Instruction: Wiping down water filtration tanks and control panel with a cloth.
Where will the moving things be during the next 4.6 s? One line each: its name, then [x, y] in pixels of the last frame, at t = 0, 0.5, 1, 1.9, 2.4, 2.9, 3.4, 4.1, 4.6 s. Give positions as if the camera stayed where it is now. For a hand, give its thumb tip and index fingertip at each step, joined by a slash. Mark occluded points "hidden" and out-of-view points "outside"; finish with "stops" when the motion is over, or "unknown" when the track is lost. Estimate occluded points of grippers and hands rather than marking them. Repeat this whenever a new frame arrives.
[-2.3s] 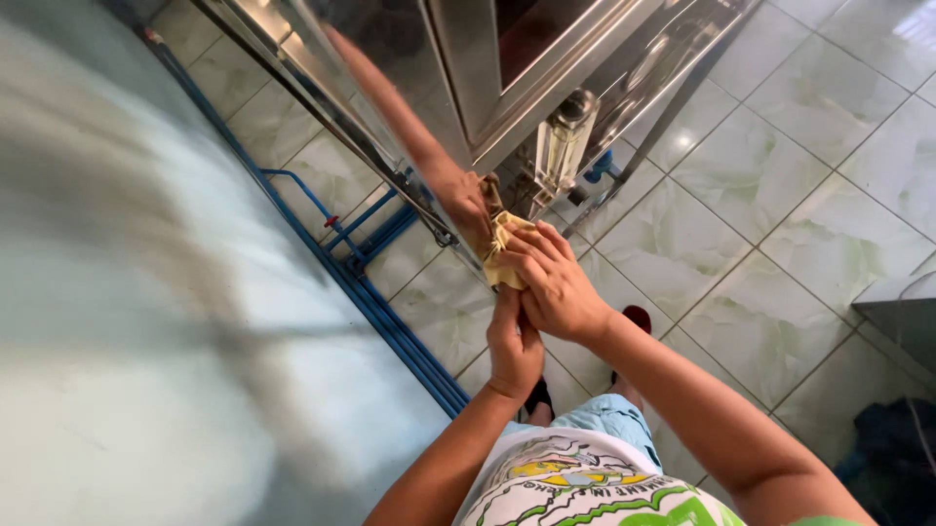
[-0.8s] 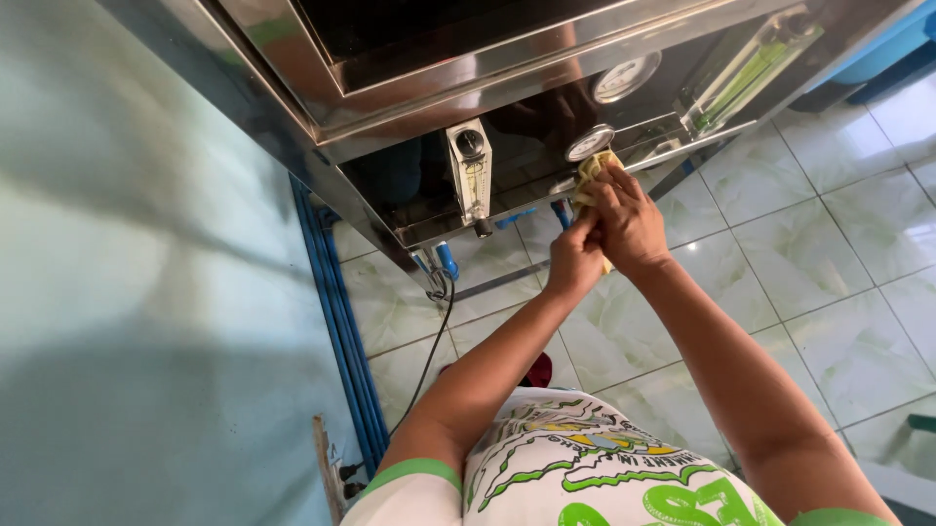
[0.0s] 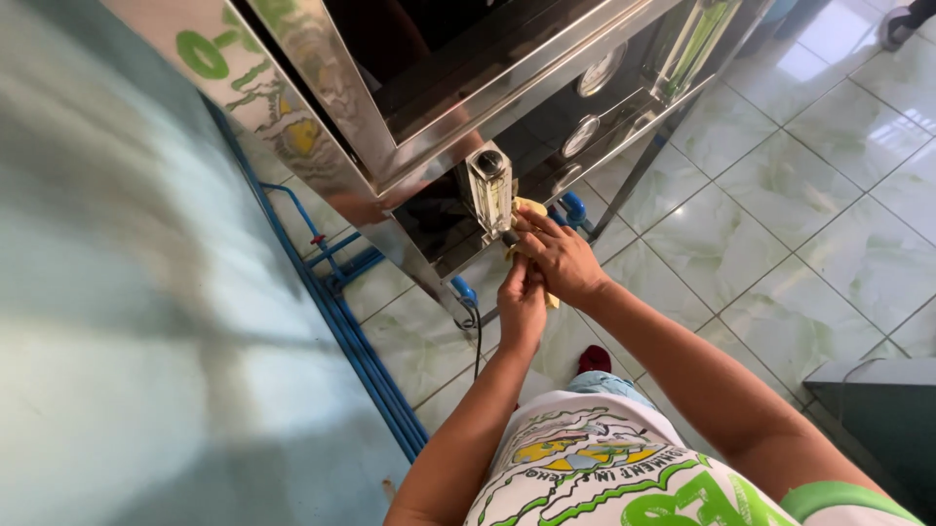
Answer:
yellow cloth: [529, 234] [598, 173] [693, 119] [629, 179] [543, 253] [486, 331] [397, 165] outside outside
left hand: [538, 273]/[529, 244] [620, 207]/[609, 183] [705, 148]/[699, 130] [630, 217]/[626, 201] [540, 292]/[531, 267] [487, 352]/[479, 333] [455, 241]/[431, 190] outside outside
right hand: [532, 262]/[516, 239] [614, 198]/[600, 177] [709, 134]/[697, 115] [639, 211]/[625, 187] [550, 276]/[536, 256] [502, 345]/[481, 333] [451, 209]/[424, 166] outside outside

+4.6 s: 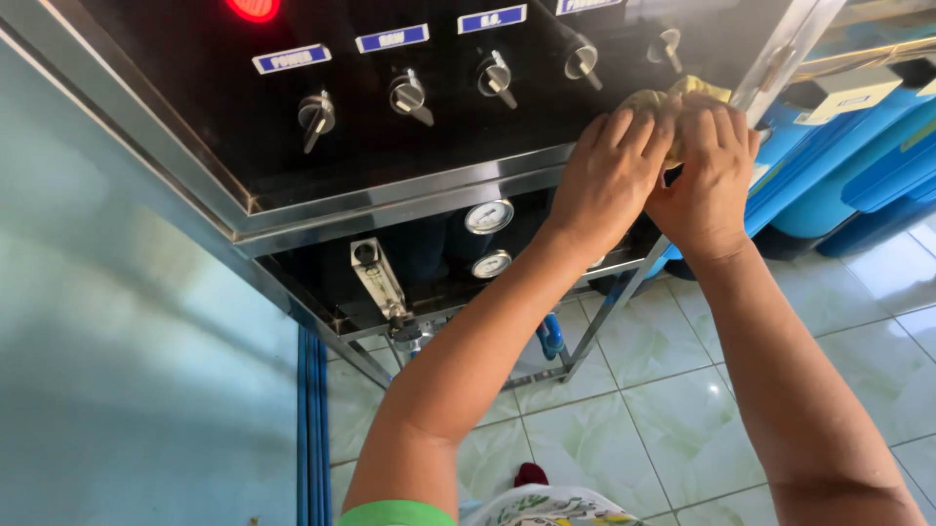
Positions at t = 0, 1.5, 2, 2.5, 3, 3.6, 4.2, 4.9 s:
yellow cloth: [673, 108] [378, 166] [612, 118] [634, 97] [462, 136] [288, 174] [541, 138] [766, 1]
left hand: [651, 159]/[664, 103] [393, 213]/[376, 157] [626, 149]/[621, 98] [630, 140]/[631, 99] [457, 182]/[447, 139] [290, 223]/[278, 179] [524, 188]/[538, 139] unknown
right hand: [649, 155]/[667, 105] [407, 218]/[387, 177] [624, 162]/[634, 125] [646, 157]/[647, 123] [486, 199]/[467, 160] [326, 230]/[295, 192] [561, 200]/[557, 165] unknown

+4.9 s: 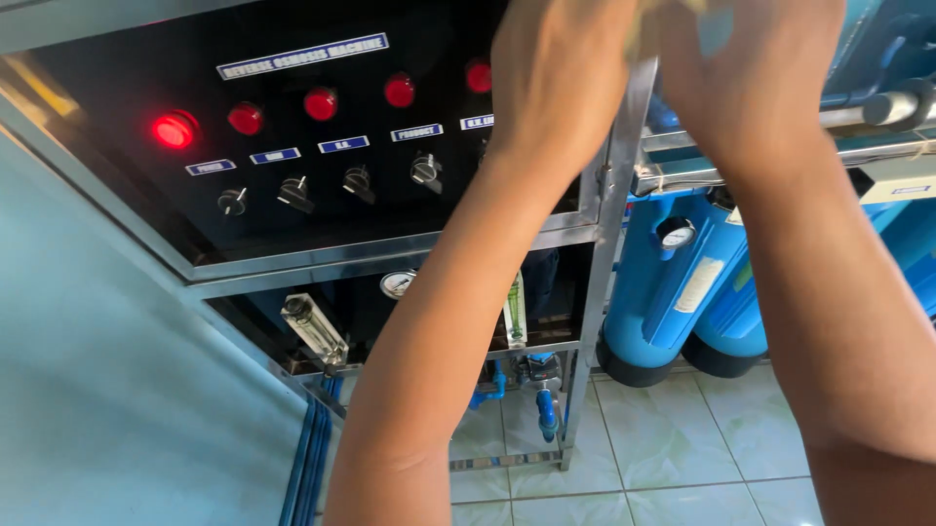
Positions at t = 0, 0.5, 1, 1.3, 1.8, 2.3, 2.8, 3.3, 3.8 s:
yellow cloth: [507, 118] [636, 31] [611, 119] [611, 168] [601, 225] [529, 47] [526, 107] [508, 159] [482, 209]

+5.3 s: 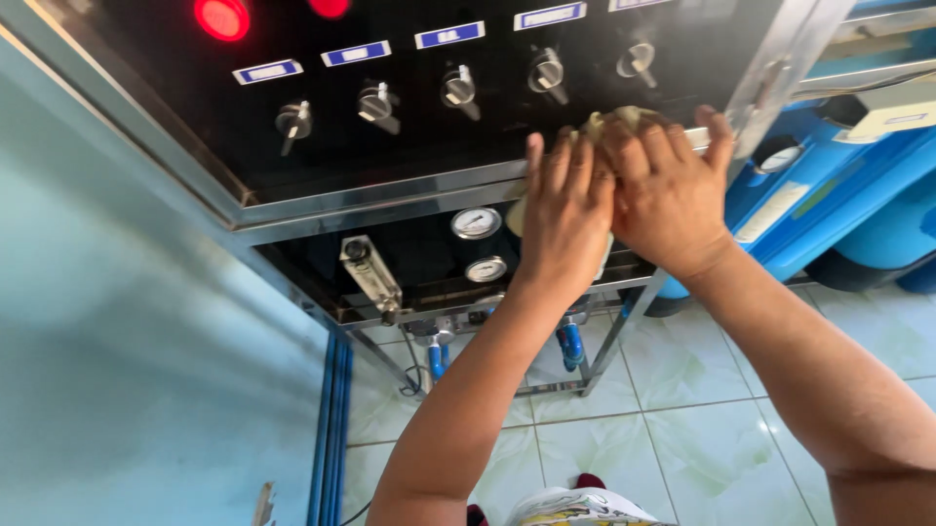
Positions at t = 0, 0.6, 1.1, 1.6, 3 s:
yellow cloth: [607, 134] [656, 142] [504, 150] [250, 194] hidden
left hand: [600, 189]/[598, 142] [630, 187]/[634, 166] [480, 217]/[488, 188] [294, 264]/[254, 221] [191, 80]/[148, 33]
right hand: [606, 170]/[612, 122] [657, 174]/[652, 113] [498, 192]/[479, 143] [269, 221]/[227, 188] unknown

